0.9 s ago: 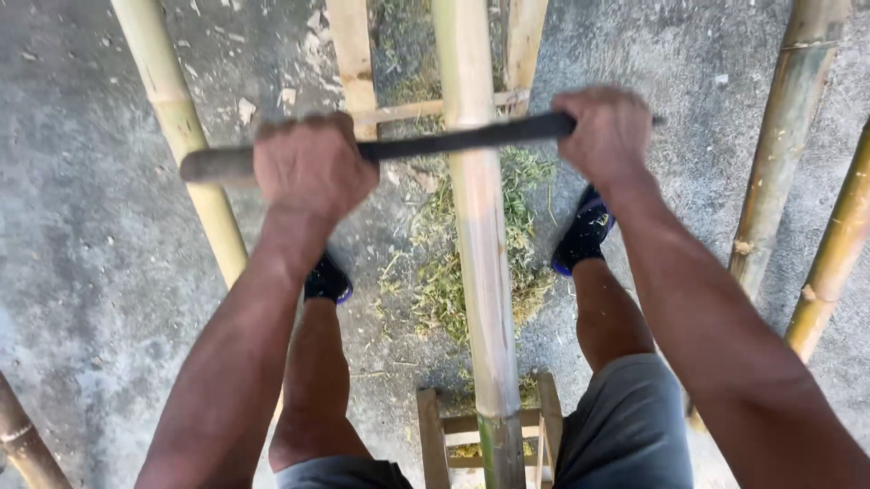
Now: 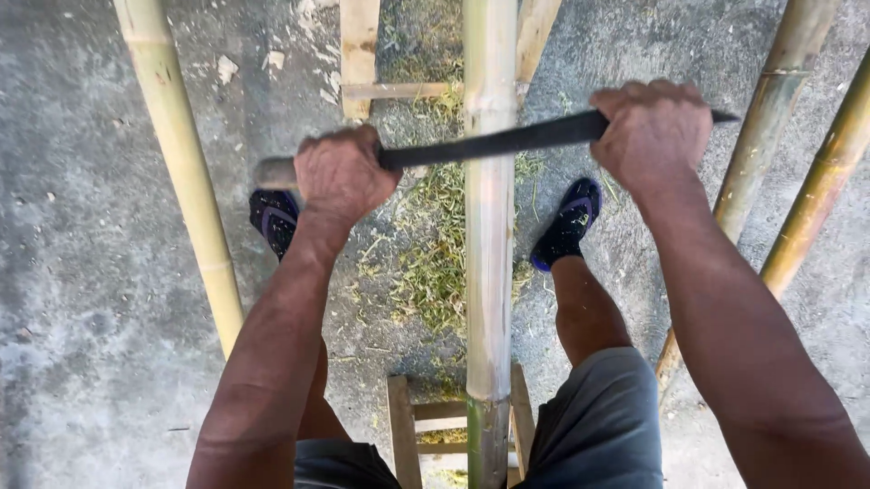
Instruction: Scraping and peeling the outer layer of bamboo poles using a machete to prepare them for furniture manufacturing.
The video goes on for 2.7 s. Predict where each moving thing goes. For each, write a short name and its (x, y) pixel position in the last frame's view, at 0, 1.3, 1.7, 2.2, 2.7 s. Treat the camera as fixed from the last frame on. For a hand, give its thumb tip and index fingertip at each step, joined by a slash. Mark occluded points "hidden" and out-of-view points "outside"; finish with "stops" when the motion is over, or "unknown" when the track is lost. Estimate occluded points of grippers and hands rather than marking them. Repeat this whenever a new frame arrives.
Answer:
machete with dark blade and wooden handle: (496, 143) (496, 252) (509, 131) (461, 167) (472, 84)
left hand: (391, 155)/(372, 159) (396, 248)/(376, 255) (390, 156)/(369, 161) (383, 163)/(361, 171) (388, 157)/(372, 162)
right hand: (595, 110)/(600, 104) (593, 217)/(601, 209) (602, 92)/(618, 102) (588, 152)/(593, 143) (612, 31)/(620, 32)

